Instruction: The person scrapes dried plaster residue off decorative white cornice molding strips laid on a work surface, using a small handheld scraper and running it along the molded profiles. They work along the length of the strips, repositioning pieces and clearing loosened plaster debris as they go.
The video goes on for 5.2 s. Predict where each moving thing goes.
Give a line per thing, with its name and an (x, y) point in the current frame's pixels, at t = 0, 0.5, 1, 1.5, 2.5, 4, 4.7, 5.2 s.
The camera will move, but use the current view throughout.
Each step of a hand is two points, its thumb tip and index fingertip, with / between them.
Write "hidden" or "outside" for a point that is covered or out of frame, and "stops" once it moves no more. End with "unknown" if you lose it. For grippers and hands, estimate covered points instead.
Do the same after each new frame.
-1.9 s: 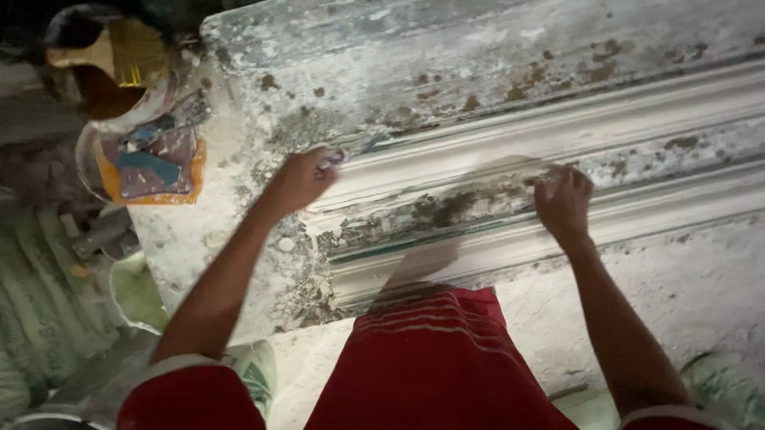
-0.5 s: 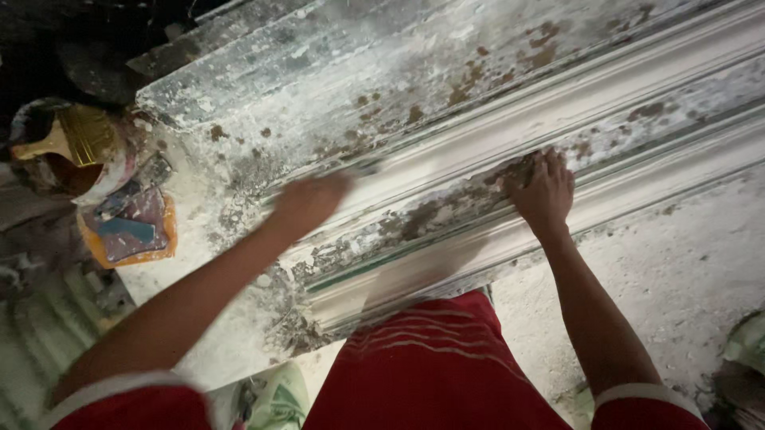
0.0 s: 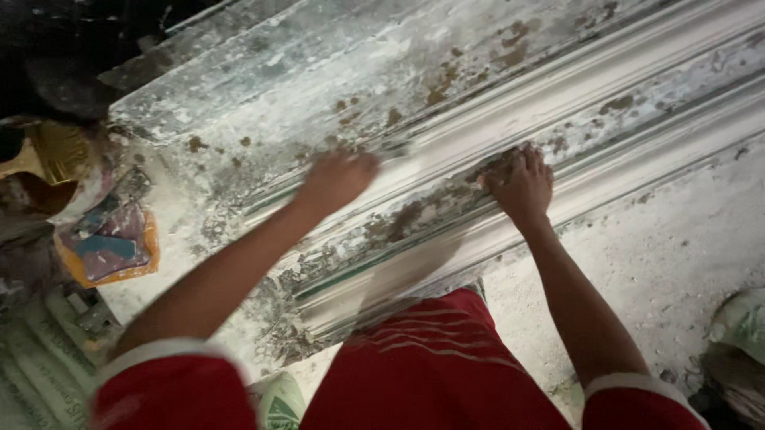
small metal-bladed scraper: (378, 156) (404, 145) (413, 142) (399, 130) (388, 123) (589, 38) (559, 44) (480, 78)
left hand: (372, 172)/(367, 163) (394, 160)/(402, 144) (398, 161)/(396, 149) (389, 137)/(391, 134) (383, 134)/(374, 117) (593, 45)/(579, 47) (554, 50)/(552, 46) (473, 92)/(470, 77)
right hand: (485, 175)/(519, 144) (480, 175)/(517, 144) (474, 180)/(511, 147) (478, 173)/(516, 138) (557, 143)/(565, 135) (594, 117)/(643, 70) (590, 118)/(636, 72) (575, 125)/(618, 83)

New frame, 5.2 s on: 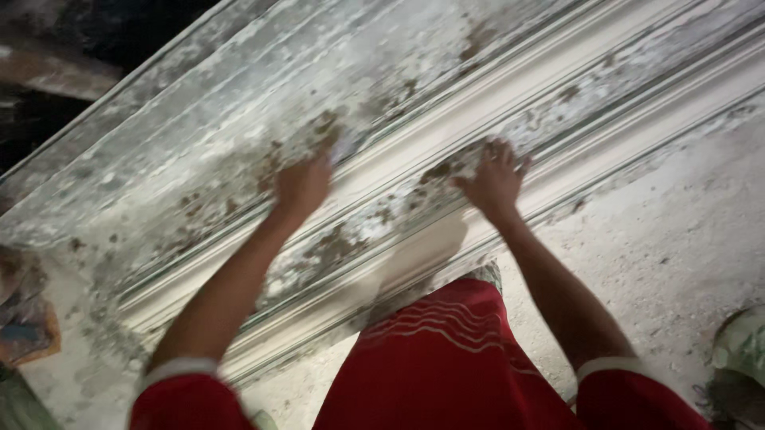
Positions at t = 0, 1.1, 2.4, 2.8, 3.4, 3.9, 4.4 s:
small metal-bladed scraper: (338, 150) (537, 52) (377, 128) outside (485, 60) (545, 24) (558, 16)
left hand: (331, 165)/(330, 151) (531, 67)/(530, 60) (369, 142)/(361, 123) outside/(569, 8) (483, 67)/(484, 47) (524, 59)/(547, 20) (538, 24)/(533, 24)
right hand: (449, 180)/(487, 136) (569, 115)/(616, 63) (567, 117)/(607, 70) (561, 123)/(587, 84) (681, 43)/outside (687, 40)/outside (688, 43)/outside

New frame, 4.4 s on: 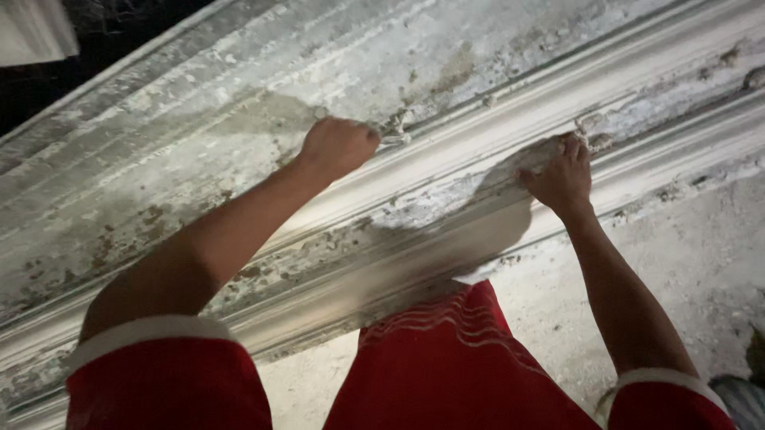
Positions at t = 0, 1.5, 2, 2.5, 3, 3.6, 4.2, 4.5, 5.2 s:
small metal-bladed scraper: (382, 139) (428, 117) (492, 87) (625, 29) (469, 113) (591, 59) (645, 25) (615, 43) (622, 47)
left hand: (361, 145)/(361, 142) (430, 123)/(427, 119) (485, 98)/(486, 79) (616, 35)/(613, 24) (451, 128)/(467, 109) (573, 74)/(583, 61) (632, 41)/(634, 29) (586, 65)/(608, 42) (612, 59)/(632, 37)
right hand: (513, 170)/(565, 132) (500, 175)/(541, 145) (626, 120)/(643, 102) (623, 110)/(694, 69) (629, 109)/(694, 67) (634, 106)/(704, 59) (618, 117)/(669, 78) (665, 108)/(694, 72) outside

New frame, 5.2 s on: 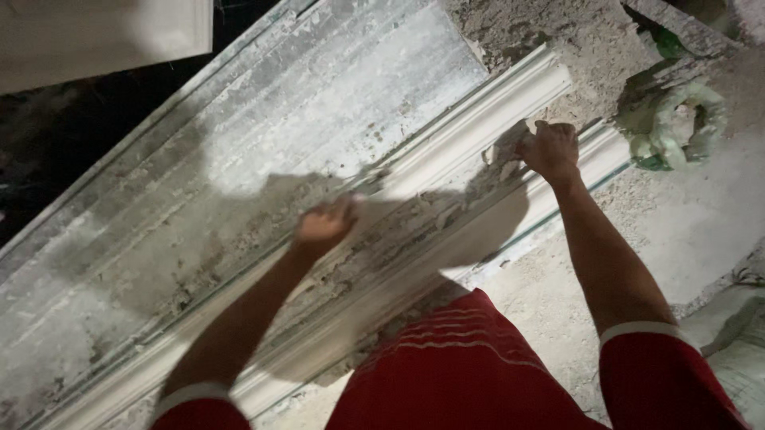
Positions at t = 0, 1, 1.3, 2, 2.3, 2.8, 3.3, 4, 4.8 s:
small metal-bladed scraper: (359, 195) (369, 178) (376, 175) (412, 142) (421, 137) (387, 161) (399, 143) (496, 97) (534, 29)
left hand: (354, 205)/(364, 185) (359, 189)/(356, 183) (369, 181)/(368, 179) (404, 149)/(403, 143) (418, 148)/(419, 139) (387, 168)/(389, 145) (381, 147)/(385, 141) (488, 104)/(489, 97) (526, 31)/(536, 13)

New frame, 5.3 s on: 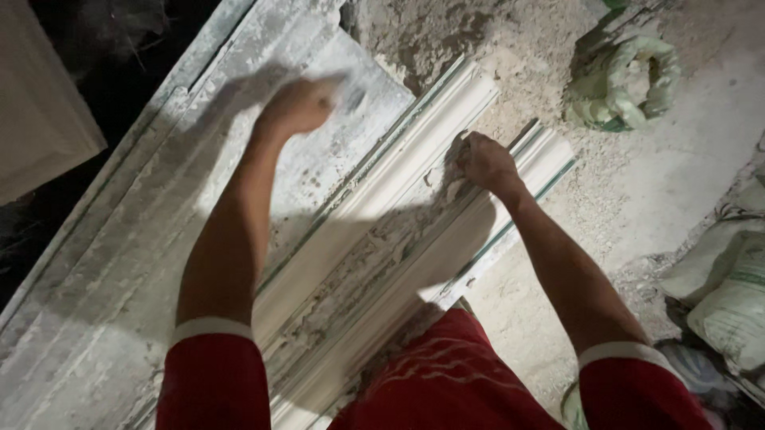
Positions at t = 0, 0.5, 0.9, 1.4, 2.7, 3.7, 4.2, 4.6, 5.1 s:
small metal-bladed scraper: (337, 96) (358, 93) (410, 87) (393, 47) (386, 77) (310, 255) outside outside outside
left hand: (353, 90)/(371, 56) (346, 119)/(354, 104) (406, 84)/(403, 72) (392, 49)/(394, 49) (383, 87)/(392, 80) (316, 275)/(296, 257) outside outside outside
right hand: (451, 159)/(464, 141) (455, 156)/(468, 146) (454, 157)/(466, 143) (448, 160)/(464, 149) (453, 159)/(467, 146) (452, 132)/(468, 107) (303, 294)/(317, 288) outside outside

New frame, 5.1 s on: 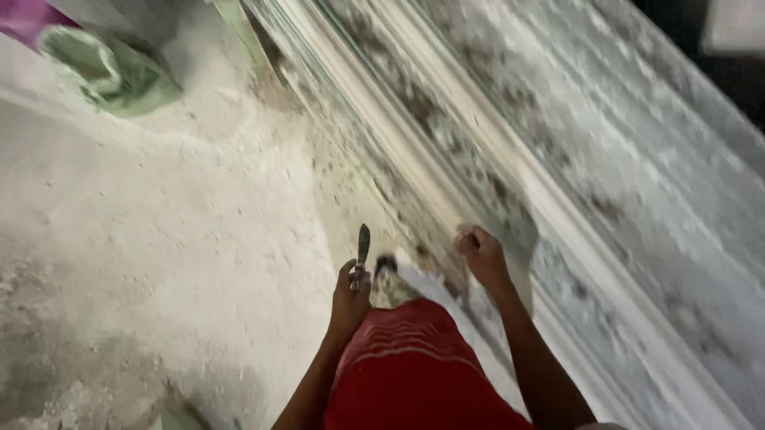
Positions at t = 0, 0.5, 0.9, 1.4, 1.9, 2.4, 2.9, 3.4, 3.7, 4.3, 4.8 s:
small metal-bladed scraper: (361, 260) (355, 118) (362, 60) (391, 52) (376, 39) (362, 17) (348, 8) (253, 40) (230, 96) (248, 39) (222, 53)
left hand: (367, 277)/(357, 258) (361, 132)/(356, 125) (375, 72)/(362, 59) (418, 74)/(421, 67) (405, 47)/(392, 55) (382, 36)/(377, 35) (361, 19)/(357, 23) (244, 38)/(255, 56) (234, 90)/(229, 105) (246, 59)/(242, 36) (229, 56)/(226, 55)
right hand: (462, 235)/(460, 231) (428, 152)/(430, 150) (408, 95)/(408, 107) (389, 54)/(399, 65) (375, 41)/(384, 54) (360, 21)/(363, 14) (339, 2)/(350, 15) (360, 21)/(358, 40) (375, 44)/(373, 58) (355, 63)/(356, 71) (381, 179)/(379, 190)

